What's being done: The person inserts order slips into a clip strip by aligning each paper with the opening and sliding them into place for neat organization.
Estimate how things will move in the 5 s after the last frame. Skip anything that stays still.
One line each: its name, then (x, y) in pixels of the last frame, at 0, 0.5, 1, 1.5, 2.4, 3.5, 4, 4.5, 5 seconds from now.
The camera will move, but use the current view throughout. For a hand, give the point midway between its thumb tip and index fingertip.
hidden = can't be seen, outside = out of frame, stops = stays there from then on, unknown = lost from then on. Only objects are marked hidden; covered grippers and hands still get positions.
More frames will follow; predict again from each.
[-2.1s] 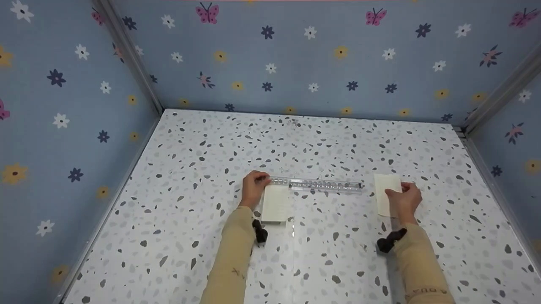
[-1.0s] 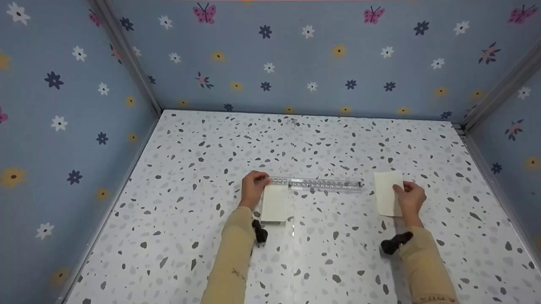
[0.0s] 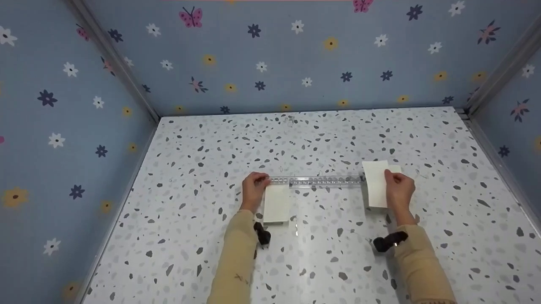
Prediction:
cream paper order slip: (377, 184) (371, 193) (367, 199) (364, 204) (360, 203) (356, 201) (353, 201) (349, 201) (346, 200)
right hand: (380, 169) (373, 178) (369, 185) (366, 189) (362, 188) (357, 186) (354, 186) (351, 185) (347, 185)

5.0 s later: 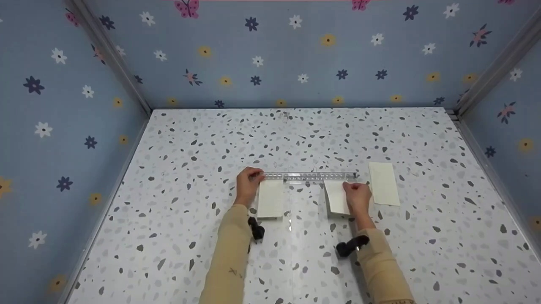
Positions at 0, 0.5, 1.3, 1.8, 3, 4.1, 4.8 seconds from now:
cream paper order slip: (339, 197) (336, 197) (330, 197) (327, 197) (319, 197) (310, 197) (306, 197)
right hand: (340, 182) (337, 181) (331, 181) (328, 182) (319, 182) (312, 182) (308, 182)

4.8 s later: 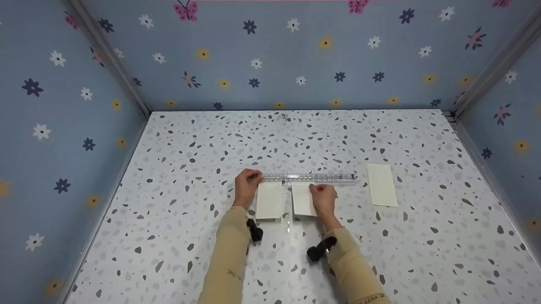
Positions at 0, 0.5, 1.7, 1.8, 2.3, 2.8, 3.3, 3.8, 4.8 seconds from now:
right hand: (306, 184) (303, 184) (299, 184) (299, 184) (298, 183) (297, 184) (298, 184) (302, 186) (335, 180)

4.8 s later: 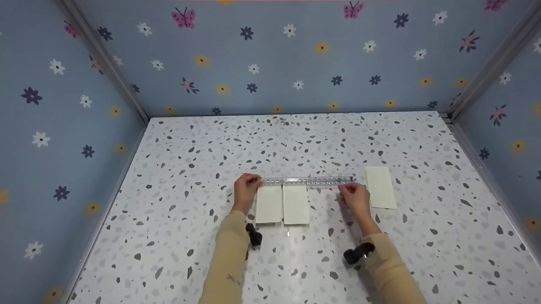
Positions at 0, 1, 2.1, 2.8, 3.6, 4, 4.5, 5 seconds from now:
right hand: (334, 183) (372, 175) (378, 175) stops

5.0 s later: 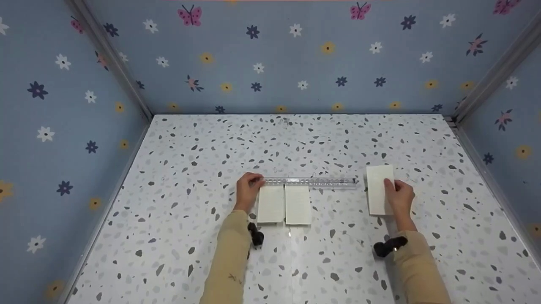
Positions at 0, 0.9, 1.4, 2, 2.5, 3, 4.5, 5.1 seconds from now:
cream paper order slip: (381, 190) (373, 198) (368, 205) (359, 208) (355, 207) (352, 204) (345, 202) (343, 202)
right hand: (383, 176) (376, 184) (369, 192) (361, 195) (356, 196) (353, 195) (345, 191) (343, 190)

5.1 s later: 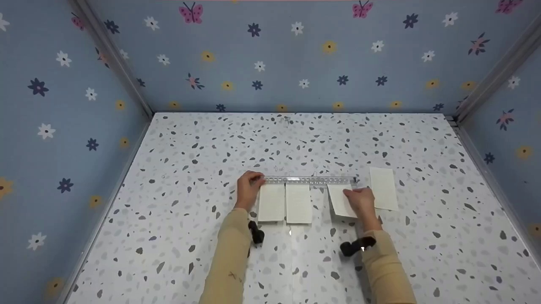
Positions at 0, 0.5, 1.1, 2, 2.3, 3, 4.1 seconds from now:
cream paper order slip: (343, 201) (341, 201) (338, 201) (334, 200) (333, 200) (328, 200) (326, 200)
right hand: (344, 188) (341, 188) (339, 188) (335, 187) (334, 187) (328, 187) (327, 187)

